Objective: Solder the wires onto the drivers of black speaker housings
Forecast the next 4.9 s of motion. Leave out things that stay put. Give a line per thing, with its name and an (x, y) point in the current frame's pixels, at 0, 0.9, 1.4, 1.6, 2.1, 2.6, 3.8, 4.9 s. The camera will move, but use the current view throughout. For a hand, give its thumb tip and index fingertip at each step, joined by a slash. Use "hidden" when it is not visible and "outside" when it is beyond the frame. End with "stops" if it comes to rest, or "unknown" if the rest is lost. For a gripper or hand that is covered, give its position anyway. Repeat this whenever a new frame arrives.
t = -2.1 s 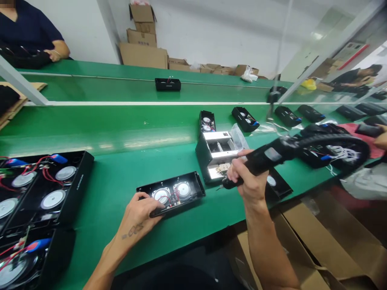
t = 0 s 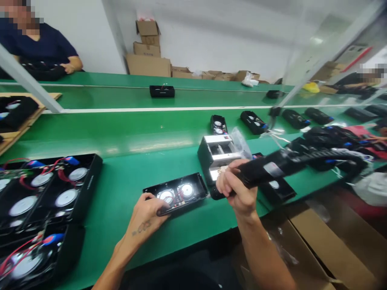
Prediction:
black corded electric screwdriver: (260, 172) (177, 193) (179, 195) (256, 175) (254, 169) (239, 164) stops
black two-driver speaker housing: (175, 195) (167, 194) (174, 194) (177, 194) (175, 194) (172, 138) stops
black two-driver speaker housing: (36, 256) (36, 256) (36, 256) (36, 256) (36, 256) (36, 256) (36, 256) (145, 213)
right hand: (225, 172)/(231, 167) (153, 202)/(160, 196) (155, 207)/(167, 199) (221, 174)/(227, 170) (238, 173)/(241, 168) (205, 206)/(204, 195) (63, 282)/(27, 289) (159, 184)/(157, 188)

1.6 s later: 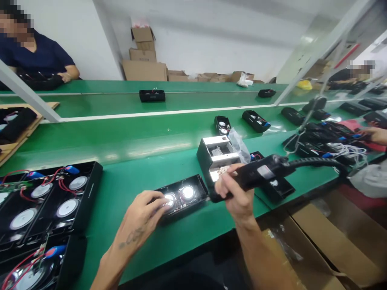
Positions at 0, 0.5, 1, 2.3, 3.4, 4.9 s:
black corded electric screwdriver: (253, 176) (253, 168) (238, 165) stops
black two-driver speaker housing: (178, 197) (176, 197) (171, 143) stops
black two-driver speaker housing: (38, 267) (38, 267) (38, 267) (38, 267) (174, 207) (185, 209)
left hand: (171, 205)/(174, 202) (190, 196)/(193, 202) (207, 145)/(211, 143) (56, 258)/(66, 244) (158, 234)/(163, 232) (162, 228)/(167, 223)
right hand: (220, 175)/(225, 171) (237, 174)/(240, 168) (206, 208)/(205, 196) outside (160, 188)/(158, 192) (187, 222)/(178, 228)

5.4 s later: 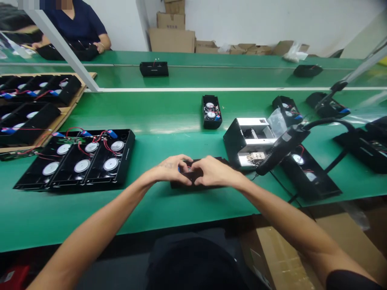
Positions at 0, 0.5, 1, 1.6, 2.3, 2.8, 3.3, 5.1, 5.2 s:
black corded electric screwdriver: (281, 150) (281, 150) (281, 150) (281, 150) (281, 150) (283, 144) (370, 152) (232, 158) (235, 157)
black two-driver speaker housing: (200, 173) (199, 173) (197, 173) (196, 175) (202, 175) (202, 183) (208, 172) (200, 170) (201, 170)
left hand: (190, 186)/(186, 180) (190, 183)/(187, 176) (191, 183)/(183, 176) (191, 183)/(185, 176) (190, 189)/(186, 182) (185, 196)/(189, 197) (193, 184)/(196, 185) (197, 183)/(199, 181) (196, 183)/(199, 181)
right hand: (195, 185)/(191, 177) (195, 183)/(192, 176) (192, 183)/(194, 176) (193, 184)/(195, 178) (196, 188)/(191, 180) (267, 149)/(276, 149) (313, 144)/(320, 143) (198, 167)/(204, 159) (199, 167)/(205, 159)

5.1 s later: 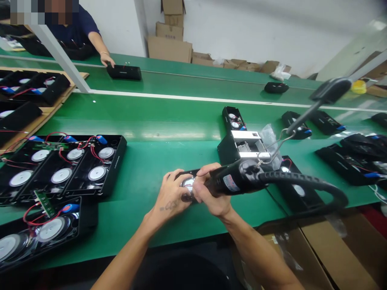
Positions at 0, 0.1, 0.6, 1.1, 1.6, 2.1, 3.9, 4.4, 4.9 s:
black corded electric screwdriver: (231, 180) (234, 180) (348, 189) (374, 171) (353, 171) outside (232, 176) (217, 193) (333, 164)
left hand: (190, 196)/(193, 193) (190, 196)/(193, 194) (189, 197)/(190, 199) (186, 196)/(188, 198) (187, 196)/(188, 198) (187, 196)/(188, 197) (190, 197)/(194, 195) (192, 194)/(196, 186) (188, 200)/(188, 191)
right hand: (194, 184)/(201, 175) (196, 184)/(202, 175) (272, 171)/(282, 162) (306, 159)/(321, 156) (297, 157)/(312, 155) (351, 150)/(353, 149) (196, 180)/(206, 171) (181, 196)/(191, 192) (287, 152)/(300, 153)

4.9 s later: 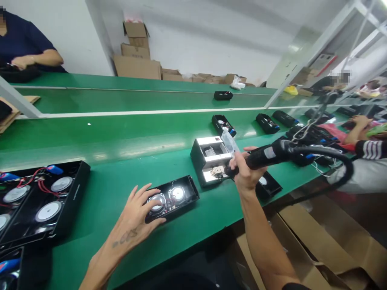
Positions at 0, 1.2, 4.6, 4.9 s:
black corded electric screwdriver: (261, 157) (216, 184) (226, 167) (226, 167)
black two-driver speaker housing: (167, 200) (163, 200) (148, 131) (148, 131)
black two-driver speaker housing: (23, 270) (23, 270) (143, 210) (147, 209)
left hand: (162, 216)/(162, 206) (176, 210)/(173, 205) (137, 278)/(142, 270) (110, 210)/(112, 196)
right hand: (234, 152)/(243, 151) (186, 190)/(194, 186) (158, 216)/(152, 211) (145, 215)/(140, 217)

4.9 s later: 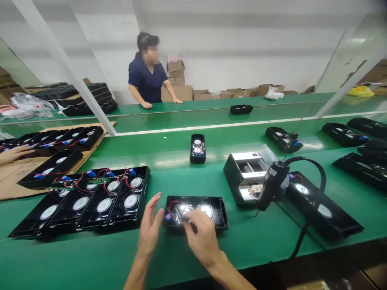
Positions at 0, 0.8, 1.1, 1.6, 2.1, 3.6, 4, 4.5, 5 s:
black two-driver speaker housing: (195, 213) (209, 213) (212, 213) (212, 208) (210, 206) stops
left hand: (161, 210)/(161, 199) (203, 236)/(198, 209) (195, 233)/(209, 216) (201, 227)/(203, 203) (200, 217)/(201, 198) (199, 212)/(199, 198) (200, 216)/(199, 204) (200, 216)/(200, 202) (200, 211)/(198, 199)
right hand: (186, 221)/(183, 222) (215, 224)/(206, 227) (220, 229)/(210, 234) (210, 220)/(205, 220) (209, 213)/(199, 207) (200, 217)/(199, 205) (201, 221)/(199, 208) (201, 219)/(199, 206) (201, 214)/(200, 205)

